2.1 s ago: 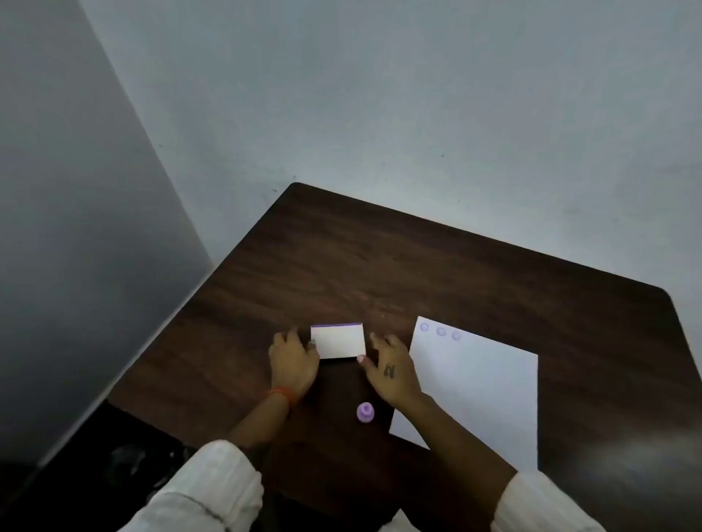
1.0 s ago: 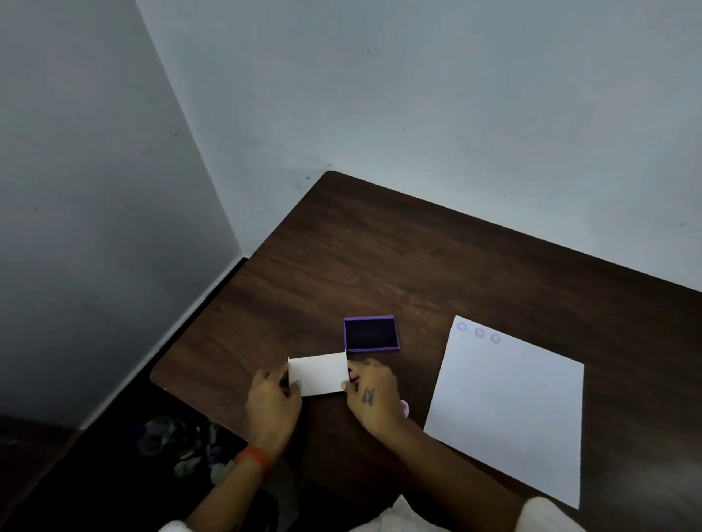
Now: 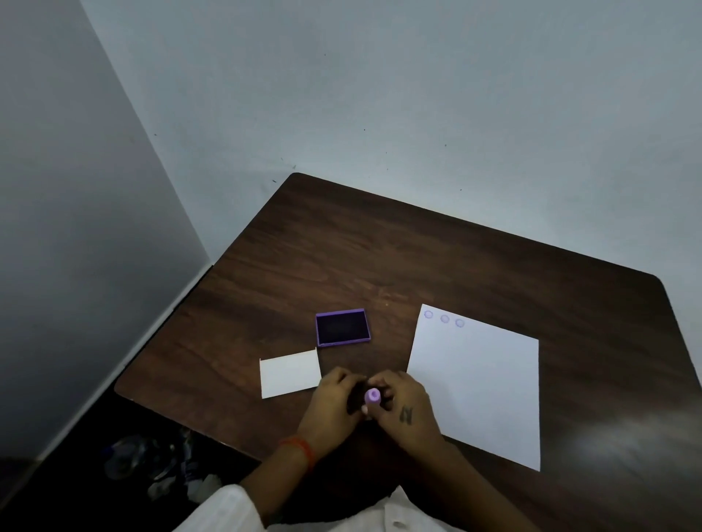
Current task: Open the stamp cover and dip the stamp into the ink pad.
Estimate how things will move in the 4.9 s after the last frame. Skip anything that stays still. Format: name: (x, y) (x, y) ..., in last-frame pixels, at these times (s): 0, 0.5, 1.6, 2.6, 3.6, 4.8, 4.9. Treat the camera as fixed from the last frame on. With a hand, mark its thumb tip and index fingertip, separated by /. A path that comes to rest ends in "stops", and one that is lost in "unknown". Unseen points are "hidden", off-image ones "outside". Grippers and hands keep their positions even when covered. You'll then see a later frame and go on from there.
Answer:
small purple stamp: (373, 395) (385, 376) (404, 348) (367, 320) (332, 333) (355, 326) (360, 331)
round purple stamp cap: (372, 399) (373, 379) (378, 377) stops
left hand: (368, 404)/(367, 377) (381, 390)/(381, 373) (382, 385)/(386, 368) (336, 345)/(320, 305) stops
right hand: (357, 384)/(366, 390) (373, 378)/(377, 373) (408, 353)/(397, 348) (364, 319)/(363, 309) (333, 335)/(324, 317) (358, 324)/(350, 315) (359, 333)/(353, 317)

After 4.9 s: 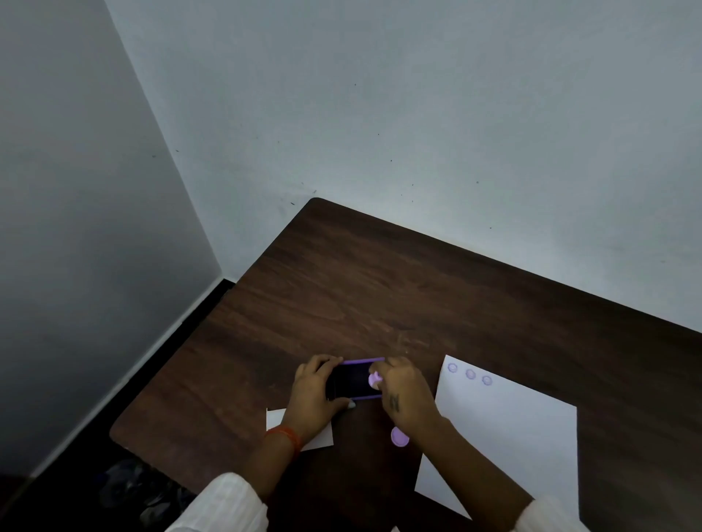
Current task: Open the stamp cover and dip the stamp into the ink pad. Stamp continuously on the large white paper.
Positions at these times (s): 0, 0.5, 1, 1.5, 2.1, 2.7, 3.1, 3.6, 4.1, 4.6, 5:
small purple stamp: (376, 380) (368, 385) (366, 385) (408, 374) (541, 401) (525, 384) (503, 384) (498, 385) (498, 386) (499, 385) (549, 386)
left hand: (353, 398)/(340, 352) (353, 399)/(341, 352) (352, 400)/(340, 352) (358, 401)/(339, 349) (460, 410)/(456, 359) (468, 415)/(460, 356) (468, 415)/(460, 355) (468, 414)/(461, 356) (468, 415)/(460, 356) (469, 415)/(460, 357) (473, 399)/(461, 343)
right hand: (376, 385)/(370, 364) (368, 382)/(361, 370) (365, 384)/(360, 363) (403, 376)/(407, 364) (541, 402)/(529, 393) (524, 376)/(522, 380) (496, 383)/(504, 375) (491, 385)/(498, 374) (496, 383)/(497, 373) (494, 383)/(497, 375) (545, 386)/(540, 382)

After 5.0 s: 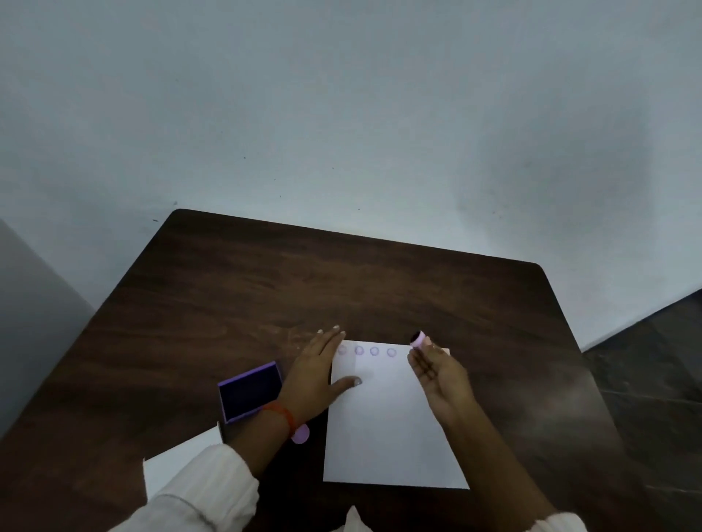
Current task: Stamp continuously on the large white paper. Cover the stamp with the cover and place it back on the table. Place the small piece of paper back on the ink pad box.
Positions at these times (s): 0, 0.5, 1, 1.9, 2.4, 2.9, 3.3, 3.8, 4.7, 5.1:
small white paper card: (181, 460) (181, 460) (181, 460) (181, 460) (181, 460) (181, 460) (181, 460) (181, 460) (193, 447) (241, 384)
small purple stamp: (420, 341) (370, 415) (354, 419) (314, 426) (318, 414) (318, 417) (305, 430) (302, 432) (295, 436) (295, 436)
round purple stamp cap: (301, 433) (301, 433) (300, 427) (309, 425) (304, 416) (304, 420) (303, 435) (300, 437) (295, 441) (295, 441)
left hand: (360, 374)/(342, 325) (305, 447)/(291, 402) (307, 435)/(302, 412) (316, 425)/(313, 408) (311, 421)/(307, 399) (309, 424)/(306, 405) (269, 445)/(262, 407) (208, 440)/(198, 412) (174, 459)/(150, 442) (226, 394)/(202, 377)
right hand: (417, 342)/(413, 340) (372, 414)/(363, 413) (354, 417)/(350, 414) (313, 402)/(320, 408) (304, 414)/(310, 403) (298, 418)/(303, 411) (299, 416)/(301, 427) (255, 423)/(264, 388) (219, 446)/(222, 419) (265, 380)/(270, 365)

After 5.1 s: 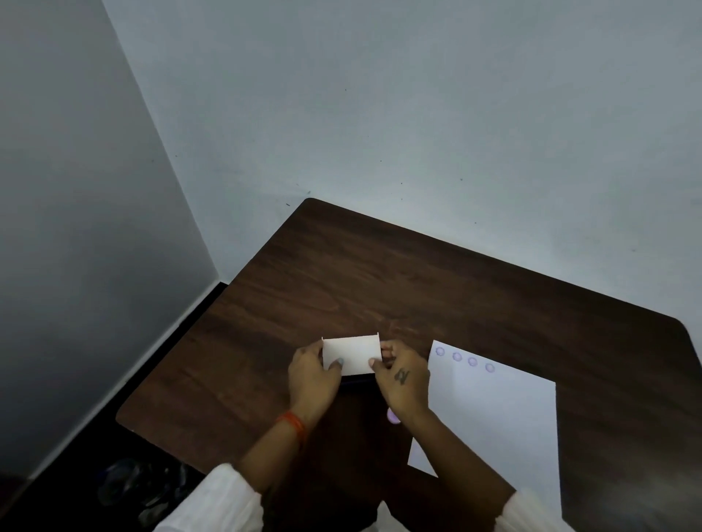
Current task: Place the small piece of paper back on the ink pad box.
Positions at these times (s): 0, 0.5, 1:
small white paper card: (351, 355) (358, 369) (357, 369)
left hand: (340, 359)/(321, 340) (346, 379)/(331, 359) (344, 379)/(331, 358)
right hand: (372, 357)/(377, 346) (372, 371)/(382, 361) (372, 371)/(380, 362)

